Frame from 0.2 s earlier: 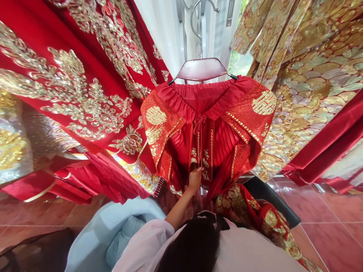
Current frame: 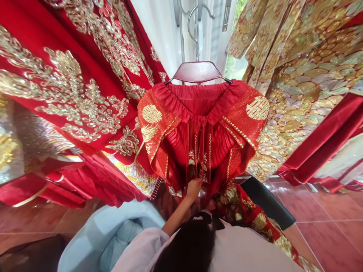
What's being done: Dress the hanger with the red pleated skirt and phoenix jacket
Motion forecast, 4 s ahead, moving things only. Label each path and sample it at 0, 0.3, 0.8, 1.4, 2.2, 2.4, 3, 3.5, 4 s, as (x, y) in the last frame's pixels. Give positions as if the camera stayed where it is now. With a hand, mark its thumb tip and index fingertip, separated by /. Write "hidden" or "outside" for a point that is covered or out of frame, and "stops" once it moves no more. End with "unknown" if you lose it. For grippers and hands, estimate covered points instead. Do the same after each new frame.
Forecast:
left hand: (203, 181)/(204, 183) (198, 147)/(199, 139) (201, 130)/(203, 129) (202, 127)/(202, 129) (200, 132)/(201, 123) (198, 131)/(201, 129) (196, 132)/(200, 131) (198, 141)/(197, 140) (201, 146)/(196, 147)

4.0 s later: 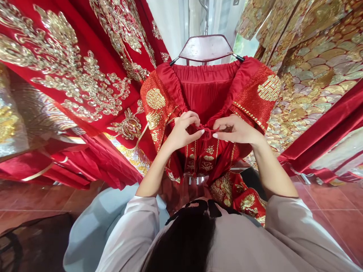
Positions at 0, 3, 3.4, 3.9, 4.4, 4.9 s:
red pleated skirt: (205, 121) (194, 176) (196, 160) (200, 146) (192, 128) (201, 135)
right hand: (212, 138)/(216, 138) (243, 142)/(240, 139) (297, 73)/(268, 96) (277, 77)/(278, 85) (272, 76)/(275, 86) (275, 75)/(268, 94)

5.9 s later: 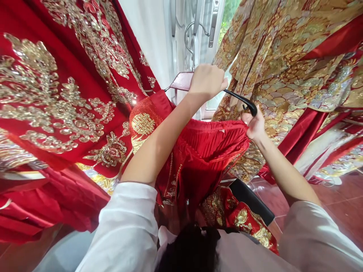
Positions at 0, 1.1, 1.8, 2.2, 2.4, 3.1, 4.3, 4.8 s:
right hand: (254, 106)/(247, 120) (219, 112)/(213, 115) (208, 88)/(214, 91) (191, 83)/(204, 85) (191, 82)/(204, 84) (191, 81)/(201, 85) (220, 85)/(223, 88) (247, 99)/(245, 109)

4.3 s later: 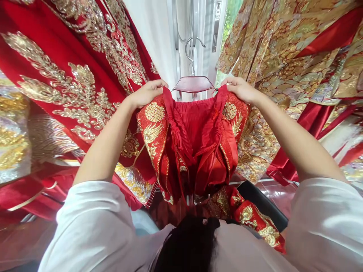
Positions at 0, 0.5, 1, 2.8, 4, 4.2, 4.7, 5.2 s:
left hand: (170, 88)/(166, 91) (157, 92)/(147, 107) unknown
right hand: (219, 86)/(222, 88) (244, 97)/(245, 107) (233, 95)/(236, 102) (242, 89)/(237, 99) (239, 93)/(236, 99) (243, 108)/(239, 101) (257, 142)/(250, 140) (239, 157)/(246, 141)

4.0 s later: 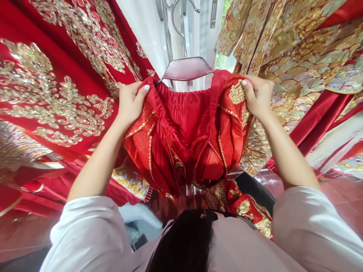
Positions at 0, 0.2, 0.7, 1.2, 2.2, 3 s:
left hand: (151, 85)/(144, 100) (150, 96)/(150, 98) (150, 97)/(148, 98) (213, 114)/(216, 109) (163, 141)/(160, 143) (190, 177)/(190, 177)
right hand: (242, 80)/(238, 88) (246, 100)/(241, 91) (259, 138)/(251, 135) (239, 153)/(246, 136) (185, 155)/(187, 154) (187, 174)/(187, 179)

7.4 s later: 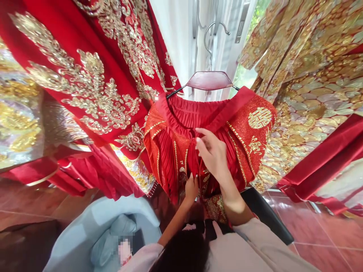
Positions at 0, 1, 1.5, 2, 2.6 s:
left hand: (195, 177)/(196, 174) (187, 156)/(192, 161) (193, 161)/(198, 165) (182, 156)/(188, 156) (198, 149)/(186, 149)
right hand: (192, 139)/(190, 131) (194, 160)/(192, 166) (193, 150)/(190, 154) (192, 160)/(191, 159) (196, 165)/(193, 162)

